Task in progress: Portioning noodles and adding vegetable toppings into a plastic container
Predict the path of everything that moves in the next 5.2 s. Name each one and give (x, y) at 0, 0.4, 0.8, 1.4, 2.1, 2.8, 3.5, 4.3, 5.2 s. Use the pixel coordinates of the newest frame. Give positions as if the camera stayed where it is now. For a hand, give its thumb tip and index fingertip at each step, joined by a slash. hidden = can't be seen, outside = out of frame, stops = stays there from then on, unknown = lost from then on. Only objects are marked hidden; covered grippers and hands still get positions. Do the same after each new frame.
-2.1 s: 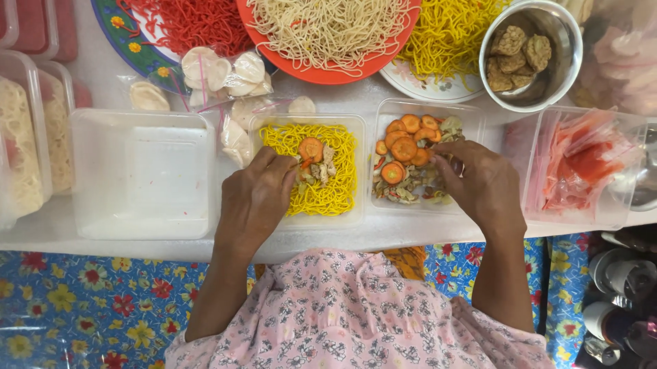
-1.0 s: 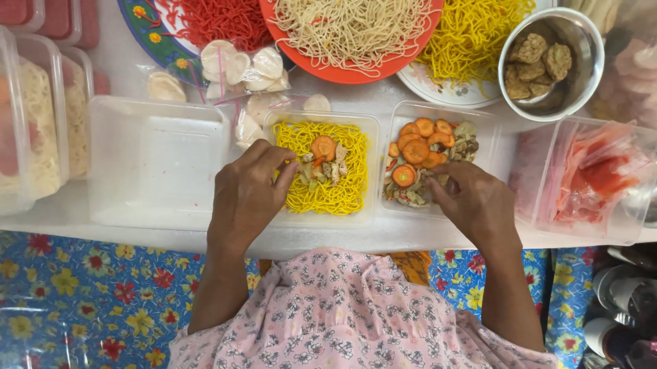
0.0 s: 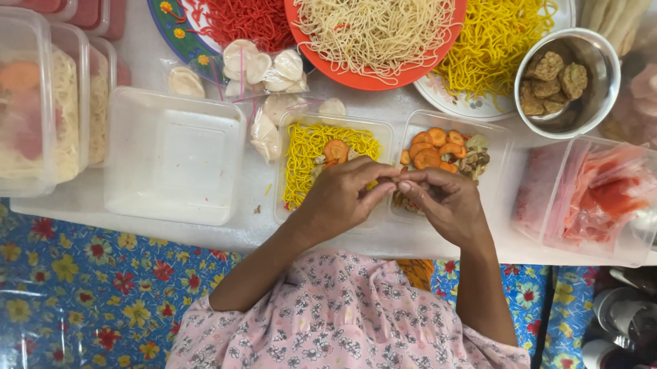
small pale vegetable piece: (395, 181) (355, 178) (322, 175) stops
left hand: (396, 184)/(403, 172) (316, 168)/(318, 163) (306, 174)/(310, 171) (301, 171)/(313, 168) (305, 166)/(316, 164) (301, 169)/(313, 166) (307, 171)/(318, 170) (307, 171)/(317, 167) (317, 169)/(323, 164)
right hand: (400, 186)/(396, 179) (371, 182)/(365, 166) (381, 184)/(376, 172) (385, 186)/(380, 173) (367, 176)/(367, 161) (363, 170)/(363, 160) (363, 173)/(361, 161) (363, 184)/(365, 172) (362, 189)/(361, 176)

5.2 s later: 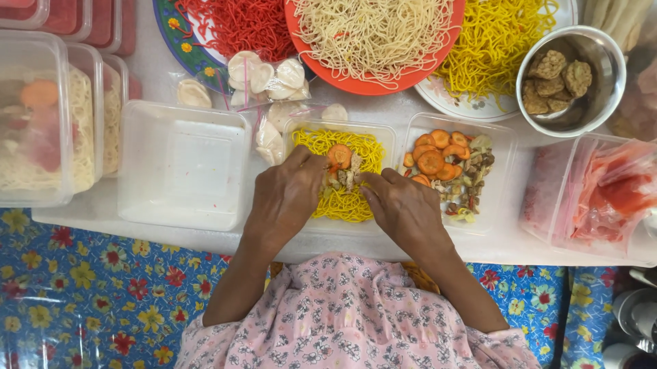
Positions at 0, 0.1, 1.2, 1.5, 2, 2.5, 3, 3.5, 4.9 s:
brown fried tempeh piece: hidden hidden hidden hidden hidden hidden (549, 68) (398, 167) (320, 153)
left hand: (318, 172)/(324, 168) (309, 171)/(312, 169) (310, 174)/(318, 171) (317, 176)/(323, 169) (348, 175)/(350, 169) (392, 185)/(391, 180) (366, 193)/(369, 191) (364, 191)/(369, 173) (321, 158)/(316, 142)
right hand: (363, 191)/(362, 178) (364, 190)/(364, 178) (362, 192)/(360, 180) (364, 191)/(364, 180) (476, 145)/(481, 135) (554, 85)/(580, 51) (546, 85)/(577, 59) (398, 188)/(405, 153) (358, 167)/(356, 148)

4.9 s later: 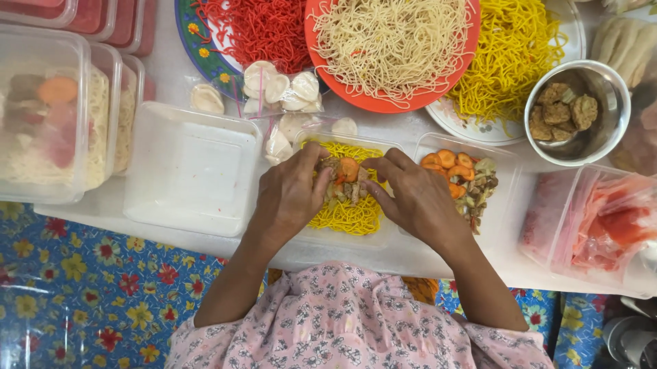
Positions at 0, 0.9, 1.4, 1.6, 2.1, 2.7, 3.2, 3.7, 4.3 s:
left hand: (329, 172)/(326, 156) (322, 176)/(315, 175) (319, 178)/(317, 176) (320, 177)/(316, 173) (318, 179)/(317, 169) (316, 182)/(321, 168) (318, 185)/(322, 173) (320, 215)/(319, 220) (317, 217)/(316, 228)
right hand: (365, 184)/(364, 165) (381, 206)/(380, 190) (377, 205)/(373, 186) (374, 203)/(375, 183) (371, 199)/(374, 180) (372, 199)/(372, 175) (367, 199)/(370, 177) (365, 226)/(368, 220) (358, 226)/(365, 231)

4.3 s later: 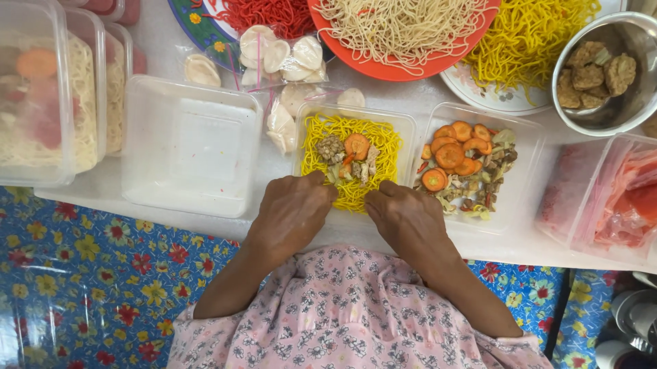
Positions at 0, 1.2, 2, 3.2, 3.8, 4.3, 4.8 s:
left hand: (323, 195)/(322, 207) (317, 189)/(314, 197) (337, 197)/(329, 208) (318, 149)/(315, 151) (319, 141)/(321, 140) (318, 142)/(316, 146) (328, 138)/(339, 134)
right hand: (367, 204)/(374, 209) (373, 206)/(374, 201) (374, 207)/(375, 207) (396, 159)/(398, 151) (399, 137)/(400, 150) (404, 142)/(399, 153) (399, 139)/(388, 142)

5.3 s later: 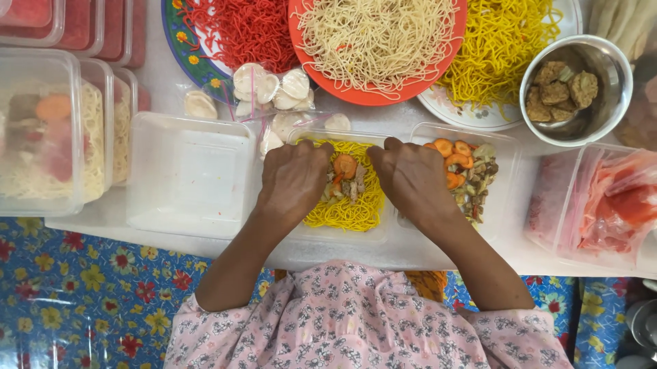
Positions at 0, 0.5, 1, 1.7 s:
left hand: (318, 160)/(321, 165) (334, 187)/(347, 192) (353, 196)/(359, 197) (293, 202)/(287, 214)
right hand: (384, 159)/(383, 168) (375, 166)/(383, 170) (378, 172)/(386, 173) (374, 194)/(388, 205)

